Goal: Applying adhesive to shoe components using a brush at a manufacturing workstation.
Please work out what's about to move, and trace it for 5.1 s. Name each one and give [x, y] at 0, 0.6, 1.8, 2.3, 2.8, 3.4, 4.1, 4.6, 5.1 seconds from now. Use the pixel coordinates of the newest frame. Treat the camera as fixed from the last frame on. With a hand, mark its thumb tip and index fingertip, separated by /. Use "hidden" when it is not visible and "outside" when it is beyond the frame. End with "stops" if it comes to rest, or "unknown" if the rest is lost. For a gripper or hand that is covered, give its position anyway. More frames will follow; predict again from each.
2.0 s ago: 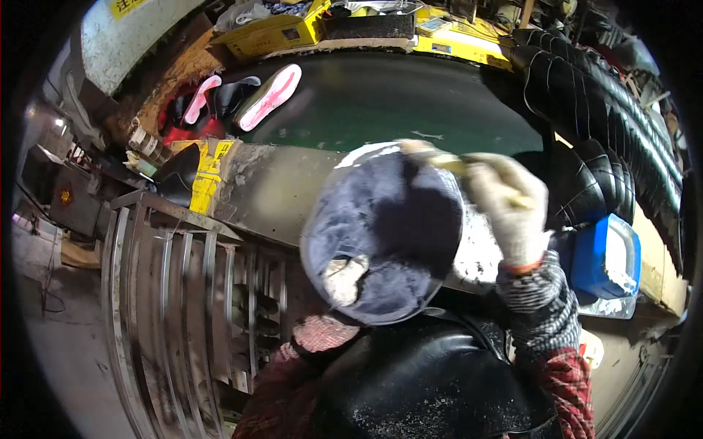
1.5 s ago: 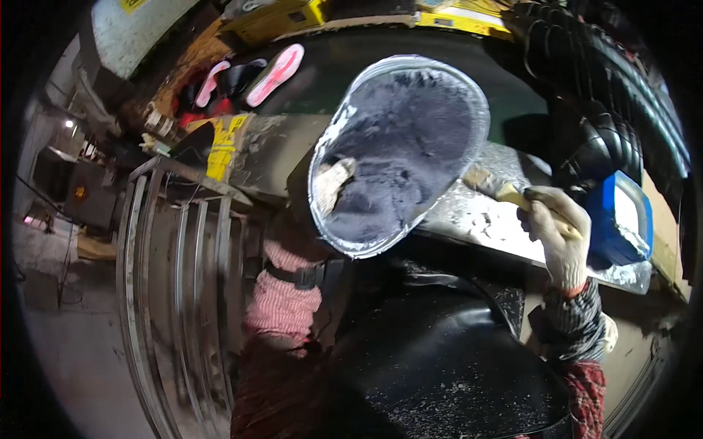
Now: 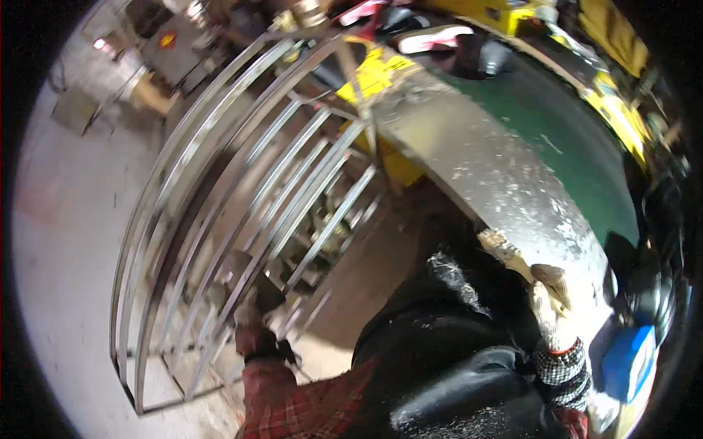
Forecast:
wooden-handled glue brush: [518, 263] [630, 376] [580, 250] [546, 278] [605, 291] [636, 390] [627, 285] [608, 258] [549, 322]
pink and olive shoe sole: [261, 292] [509, 221] [492, 248] [492, 246] [481, 151] [489, 54] stops
black fur-lined shoe upper: hidden hidden hidden hidden hidden [625, 275] [488, 214] [492, 213] [546, 207]
left hand: [266, 293]/[256, 279] [505, 238]/[516, 232] [481, 255]/[494, 256] [469, 249]/[494, 251] [457, 151]/[465, 173] [636, 260]/[635, 271] [519, 259]/[519, 223] [503, 224]/[502, 210] [531, 216]/[531, 192]
right hand: [539, 287]/[543, 272] [635, 379]/[635, 378] [599, 251]/[592, 245] [578, 288]/[576, 278] [601, 328]/[614, 312] [623, 415]/[629, 410] [628, 312]/[635, 300] [624, 275]/[615, 270] [580, 326]/[564, 316]

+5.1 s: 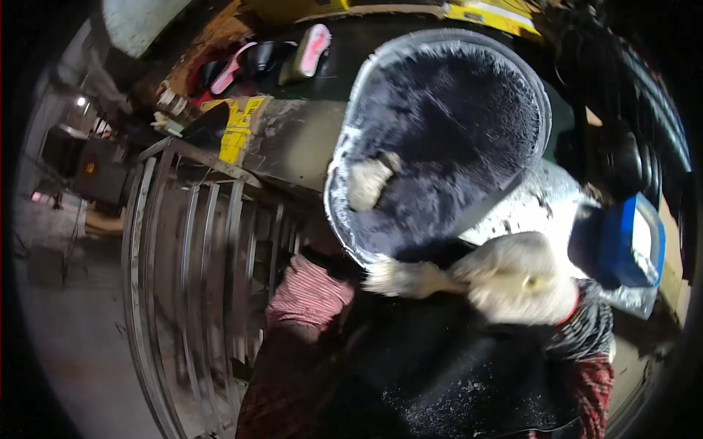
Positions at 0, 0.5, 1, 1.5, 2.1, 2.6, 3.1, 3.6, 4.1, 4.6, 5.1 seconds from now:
wooden-handled glue brush: [439, 281] [605, 168] [559, 204] [521, 189] [470, 176] [425, 217] [669, 248] [651, 274] [469, 219] [428, 236] [469, 191]
black fur-lined shoe upper: [437, 148] [427, 154] [482, 213] [389, 127] [310, 52] stops
pink and olive shoe sole: hidden hidden hidden hidden hidden [262, 350] [393, 186] [370, 208] [395, 226] [408, 201] [404, 222]
left hand: [377, 177]/[375, 152] [390, 218]/[380, 190] [447, 226]/[464, 226] [371, 173]/[393, 182] [304, 271]/[299, 262] [259, 357]/[255, 348] [357, 223]/[391, 209] [361, 257]/[386, 261] [368, 244]/[399, 245] [365, 231]/[405, 233] [362, 234]/[393, 229]
right hand: [493, 264]/[467, 261] [612, 206]/[618, 190] [565, 237]/[563, 216] [547, 223]/[548, 203] [512, 177]/[506, 162] [448, 218]/[449, 202] [683, 259]/[680, 255] [670, 290]/[664, 281] [501, 220]/[489, 213] [454, 256]/[449, 246] [504, 199]/[495, 183]

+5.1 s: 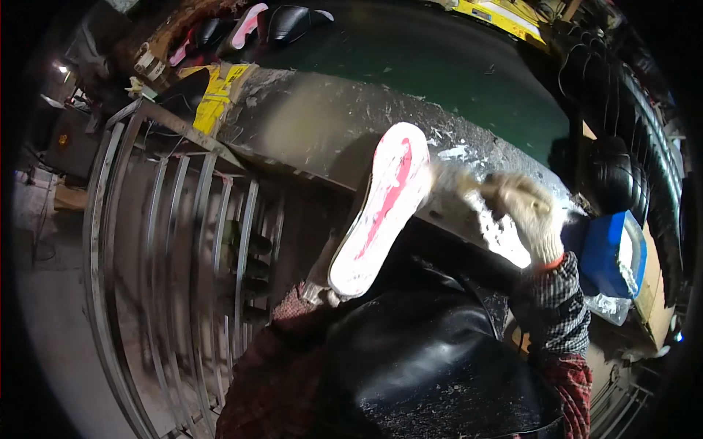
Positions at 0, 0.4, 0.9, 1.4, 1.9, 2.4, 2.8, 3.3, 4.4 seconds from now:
wooden-handled glue brush: [467, 184] [518, 191] [661, 296] [643, 153] [676, 170] [642, 261] [632, 298] [512, 191] [594, 184]
pink and olive shoe sole: [380, 211] [344, 165] [287, 36] stops
black fur-lined shoe upper: hidden hidden [598, 174] [597, 167] [351, 104] [355, 97] [393, 167] [380, 164] [428, 124]
left hand: [341, 221]/[373, 217] [298, 174]/[328, 192] [511, 94]/[512, 115] [584, 142]/[581, 146] [360, 171]/[360, 143] [315, 93]/[333, 87] [327, 202]/[345, 190] [339, 188]/[357, 180] [355, 173]/[379, 168]
right hand: [503, 196]/[493, 179] [536, 241]/[539, 214] [652, 330]/[660, 321] [628, 180]/[638, 146] [670, 193]/[678, 173] [652, 267]/[648, 266] [639, 309]/[638, 304] [537, 199]/[526, 191] [604, 208]/[602, 193]

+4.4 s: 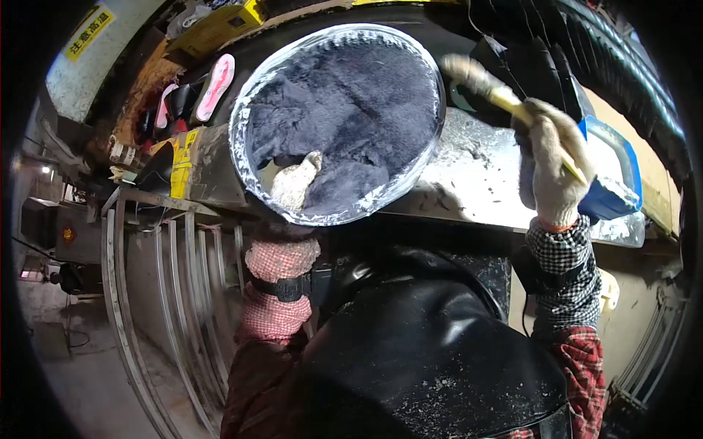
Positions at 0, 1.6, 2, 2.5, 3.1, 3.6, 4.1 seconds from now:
wooden-handled glue brush: [507, 101] [415, 121] [408, 146] [611, 73] [629, 193] [386, 152] [332, 216]
black fur-lined shoe upper: [338, 124] [214, 89] stops
pink and olive shoe sole: hidden [263, 277] [265, 281] [284, 225] [315, 212] [354, 224] [363, 204]
left hand: [270, 194]/[295, 182] [274, 279]/[275, 294] [266, 285]/[270, 279] [259, 288]/[283, 273] [291, 246]/[328, 252] [324, 254]/[340, 240] [337, 239]/[351, 231]
right hand: [531, 121]/[526, 107] [437, 117]/[435, 108] [429, 140]/[431, 131] [627, 126]/[623, 101] [651, 201]/[645, 195] [402, 137]/[394, 143] [349, 230]/[349, 223]

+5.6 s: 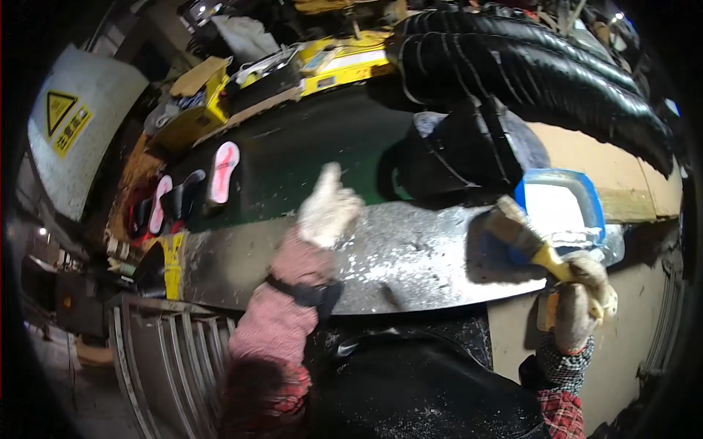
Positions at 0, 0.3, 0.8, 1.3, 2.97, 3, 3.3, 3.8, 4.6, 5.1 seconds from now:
wooden-handled glue brush: [546, 256] [591, 210] [557, 243] [359, 255] [395, 276] [406, 273] [412, 248] [359, 241] [399, 237] [592, 224]
black fur-lined shoe upper: [442, 156] [439, 168] [277, 320] [276, 291] [279, 237] [279, 244] [209, 187] stops
pink and olive shoe sole: hidden hidden hidden hidden hidden hidden hidden hidden [243, 362] [323, 303]
left hand: [318, 178]/[330, 183] [378, 158]/[383, 158] [246, 336]/[268, 320] [266, 307]/[286, 293] [232, 276]/[213, 258] [234, 270]/[216, 253] [214, 220]/[221, 215] [292, 391]/[288, 395] [268, 397]/[277, 377] [279, 316]/[304, 303]
right hand: [569, 290]/[571, 266] [609, 214]/[606, 211] [583, 255]/[579, 240] [375, 251]/[378, 248] [414, 290]/[414, 271] [428, 286]/[427, 269] [442, 261]/[444, 246] [369, 241]/[374, 223] [426, 250]/[432, 221] [601, 213]/[597, 213]

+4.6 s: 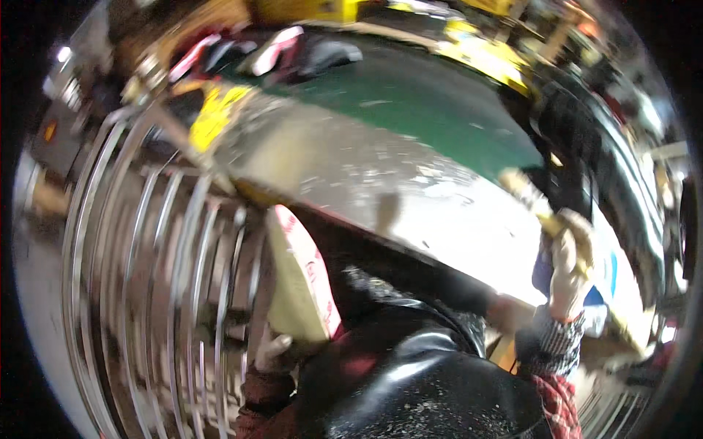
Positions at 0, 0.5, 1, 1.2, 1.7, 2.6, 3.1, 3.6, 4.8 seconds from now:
wooden-handled glue brush: [546, 217] [608, 284] [483, 246] [467, 196] [427, 296] [439, 265] [568, 228] [625, 171] [633, 280]
pink and olive shoe sole: [301, 277] [372, 208] [376, 237] [373, 252] [389, 237] [374, 235] [320, 97] [314, 61] [314, 61]
black fur-lined shoe upper: hidden hidden hidden hidden hidden hidden [585, 186] [606, 201] [326, 69]
left hand: [276, 329]/[289, 306] [355, 235]/[379, 233] [351, 255]/[381, 251] [346, 265]/[375, 254] [349, 258]/[383, 254] [334, 250]/[364, 242] [280, 116]/[296, 115] [546, 163]/[554, 180] [303, 157]/[275, 130]
right hand: [570, 235]/[572, 220] [617, 279]/[612, 279] [520, 256]/[513, 242] [497, 208]/[484, 205] [458, 272]/[455, 263] [478, 289]/[469, 273] [583, 257]/[583, 243] [618, 190]/[614, 179] [637, 295]/[635, 285]

